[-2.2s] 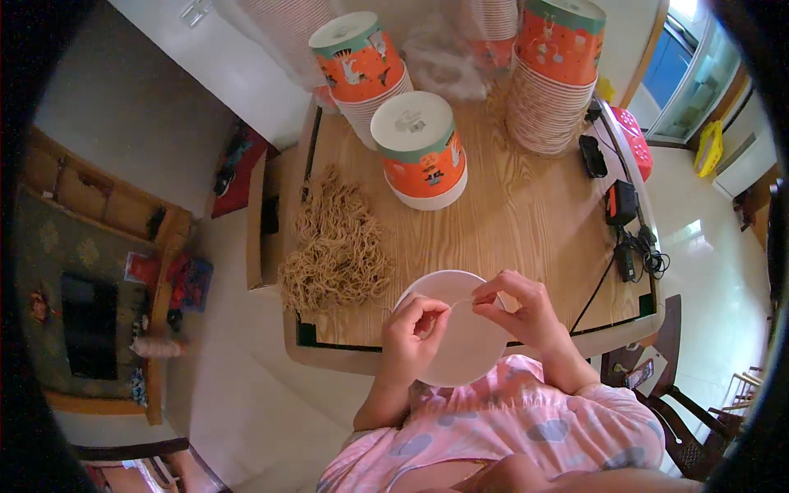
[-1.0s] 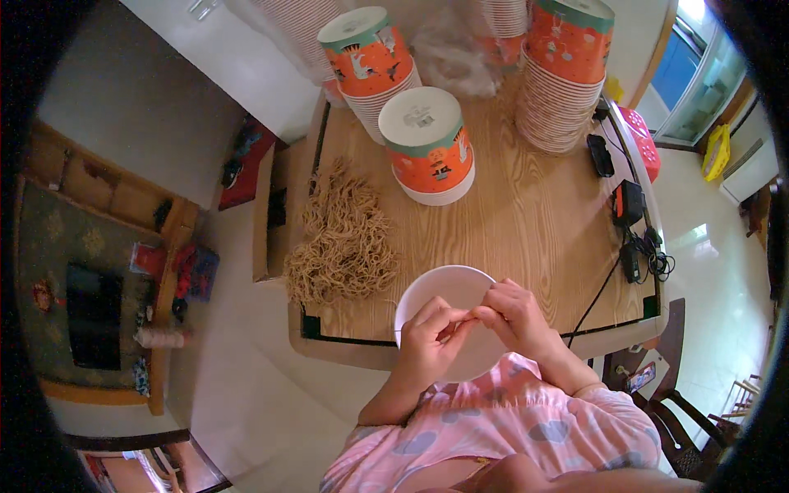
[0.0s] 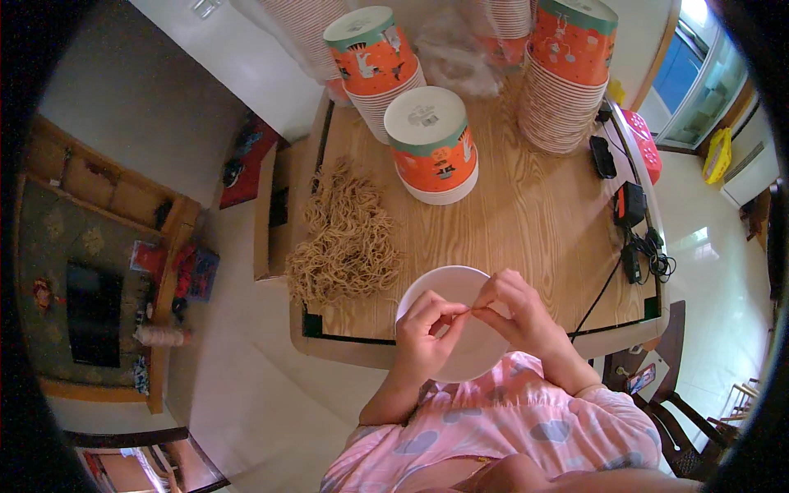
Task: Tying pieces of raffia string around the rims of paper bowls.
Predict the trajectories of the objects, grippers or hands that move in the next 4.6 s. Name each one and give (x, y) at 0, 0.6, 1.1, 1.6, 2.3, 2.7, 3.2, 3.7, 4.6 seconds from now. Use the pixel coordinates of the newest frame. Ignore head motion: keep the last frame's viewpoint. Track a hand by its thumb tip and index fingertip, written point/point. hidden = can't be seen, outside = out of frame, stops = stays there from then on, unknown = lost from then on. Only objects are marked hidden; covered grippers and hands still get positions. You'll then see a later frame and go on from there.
orange paper bowl with white interior: (452, 324) (446, 331) (445, 331) (443, 331) (444, 327) (460, 330) (494, 323) (500, 319) (501, 319)
single piece of tan raffia string: (469, 311) (471, 286) (472, 285) (467, 280) (467, 268) (467, 263) (472, 250) (473, 254) (480, 258)
left hand: (462, 311)/(462, 306) (456, 294)/(454, 292) (458, 295)/(458, 293) (459, 293)/(459, 294) (459, 289)/(456, 283) (459, 267)/(450, 267) (472, 259)/(477, 257) (460, 269)/(462, 267) (476, 264)/(478, 257)
right hand: (479, 315)/(483, 305) (485, 293)/(488, 282) (482, 295)/(486, 283) (476, 281)/(469, 280) (473, 271)/(471, 273) (472, 256)/(473, 251) (472, 244)/(469, 236) (472, 238)/(472, 237) (480, 251)/(478, 247)

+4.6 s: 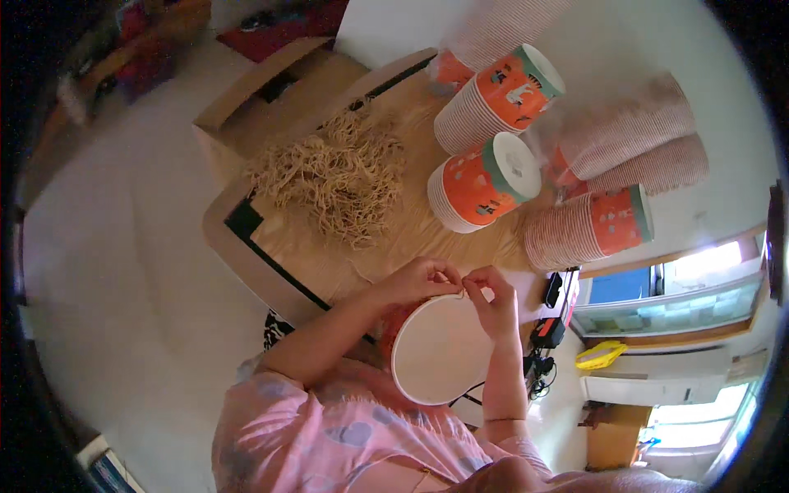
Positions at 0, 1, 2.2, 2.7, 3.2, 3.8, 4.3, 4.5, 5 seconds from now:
single piece of tan raffia string: (462, 290) (460, 286) (454, 284) (442, 283) stops
left hand: (457, 292)/(459, 288) (457, 279)/(457, 282) (448, 280)/(449, 279) (427, 273)/(427, 272) (435, 286)/(439, 276) (432, 281)/(435, 270) (431, 282)/(432, 273) (431, 285)/(431, 275) (439, 283)/(436, 279)
right hand: (467, 285)/(468, 281) (466, 288)/(468, 286) (458, 285)/(462, 280) (451, 289)/(455, 280) (451, 288)/(456, 278) (445, 284)/(444, 283) stops

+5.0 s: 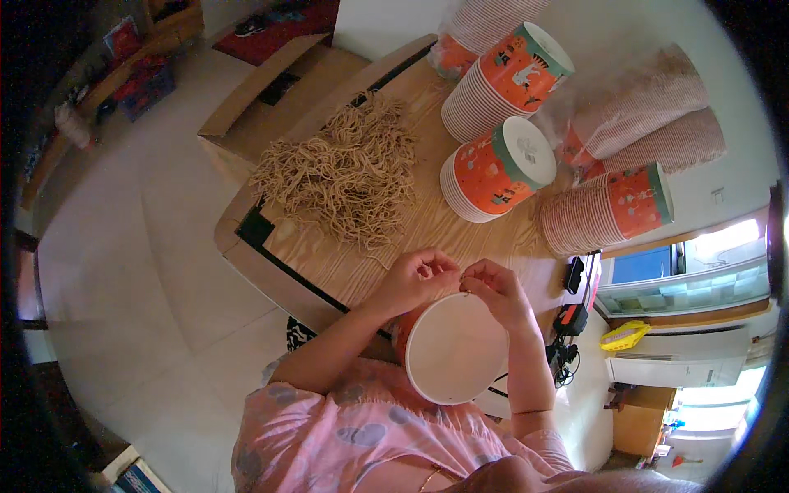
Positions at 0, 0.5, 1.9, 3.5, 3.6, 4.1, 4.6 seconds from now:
right hand: (465, 282)/(462, 279) (464, 283)/(461, 279) (463, 281)/(462, 277) (465, 266)/(463, 258) (471, 262)/(470, 259) (466, 265)/(467, 263) (461, 275)/(468, 264)

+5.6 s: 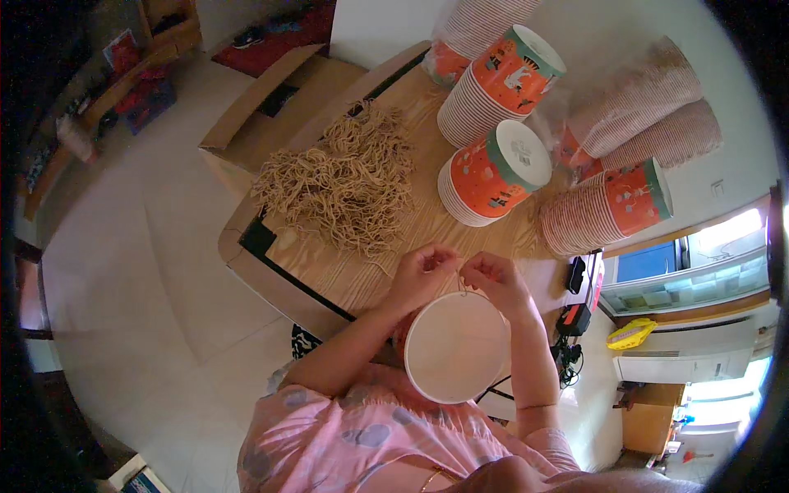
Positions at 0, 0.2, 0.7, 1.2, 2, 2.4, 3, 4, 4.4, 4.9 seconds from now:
orange paper bowl with white interior: (456, 348) (456, 347) (456, 346) (454, 344) (454, 346) (453, 346) (454, 351) (452, 363) (478, 318) (450, 320)
single piece of tan raffia string: (460, 275) (460, 274) (461, 274) (459, 269) (452, 270) (456, 282) (458, 286) (455, 298) (411, 258) (445, 252)
left hand: (455, 261)/(455, 258) (455, 261)/(456, 258) (458, 261)/(458, 257) (451, 255)/(450, 254) (435, 257)/(433, 252) (452, 283)/(452, 276) (452, 282)/(449, 279) (436, 286)/(433, 284) (376, 260)/(374, 259) (418, 245)/(420, 241)
right hand: (464, 273)/(462, 273) (462, 269)/(459, 271) (462, 267)/(458, 270) (462, 269)/(457, 269) (461, 282)/(459, 285) (463, 281)/(460, 287) (463, 282)/(461, 293) (471, 307)/(469, 307) (522, 314)/(514, 307) (476, 391)/(470, 382)

